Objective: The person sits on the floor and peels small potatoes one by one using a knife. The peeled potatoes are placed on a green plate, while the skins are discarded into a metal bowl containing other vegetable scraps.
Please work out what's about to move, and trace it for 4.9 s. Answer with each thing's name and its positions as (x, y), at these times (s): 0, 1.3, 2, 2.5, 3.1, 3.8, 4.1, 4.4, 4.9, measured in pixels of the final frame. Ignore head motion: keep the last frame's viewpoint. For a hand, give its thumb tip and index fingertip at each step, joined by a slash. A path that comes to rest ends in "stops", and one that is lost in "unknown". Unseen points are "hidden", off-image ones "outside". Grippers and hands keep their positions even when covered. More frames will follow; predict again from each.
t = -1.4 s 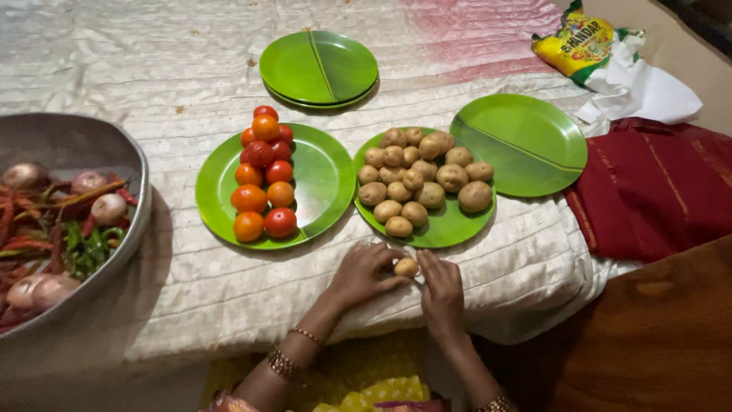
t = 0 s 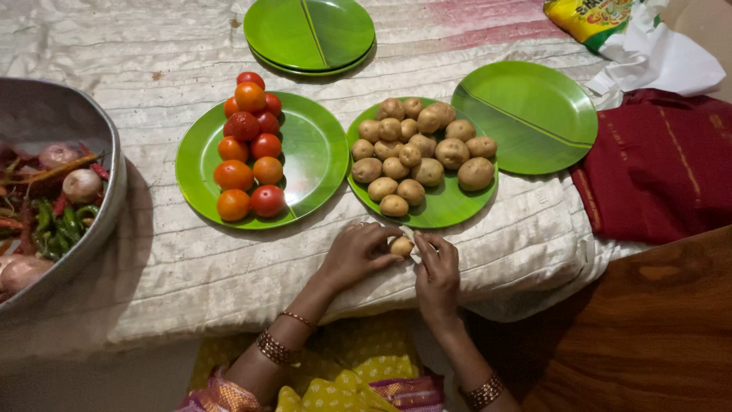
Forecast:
small white tissue: (413, 245) (416, 258) (416, 255) (394, 247) hidden hidden (413, 254) stops
right hand: (421, 263)/(414, 232) (425, 258)/(415, 234) (419, 253)/(412, 232) (402, 263)/(397, 242) (406, 260)/(401, 237) (404, 262)/(394, 238) (417, 253)/(408, 229) stops

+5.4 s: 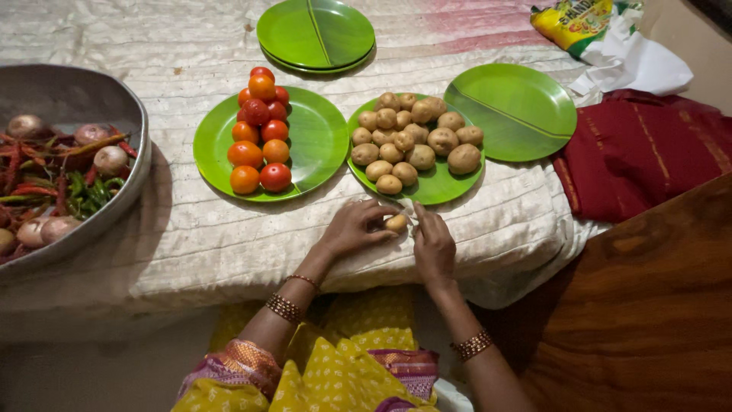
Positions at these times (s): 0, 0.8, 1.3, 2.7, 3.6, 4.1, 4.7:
small white tissue: (411, 214) (400, 224) hidden (409, 224) (415, 218) (394, 210) (385, 214)
right hand: (420, 227)/(416, 203) (410, 232)/(403, 214) (416, 230)/(410, 212) (416, 227)/(407, 204) (423, 224)/(421, 205) (395, 232)/(392, 214) (386, 240)/(379, 224)

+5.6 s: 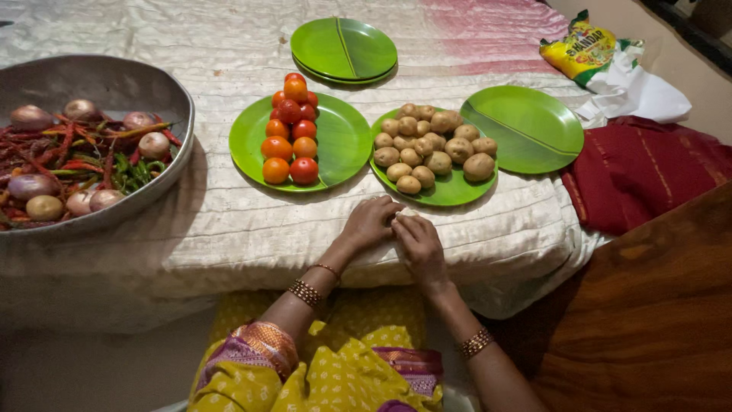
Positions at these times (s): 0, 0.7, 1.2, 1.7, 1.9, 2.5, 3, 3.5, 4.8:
small white tissue: hidden (403, 209) (418, 224) (414, 227) (419, 230) (409, 223) (414, 224) (419, 224) hidden
left hand: (404, 229)/(405, 205) (405, 231)/(402, 206) (409, 239)/(406, 214) (406, 234)/(407, 215) (404, 239)/(408, 217) (404, 237)/(402, 216) (402, 231)/(401, 211) (405, 235)/(400, 215) (402, 236)/(396, 217)
right hand: (402, 238)/(398, 220) (406, 238)/(400, 217) (424, 226)/(419, 204) (417, 225)/(411, 205) (420, 226)/(415, 203) (408, 229)/(406, 207) (400, 237)/(389, 216) (420, 228)/(415, 204) (409, 229)/(405, 207)

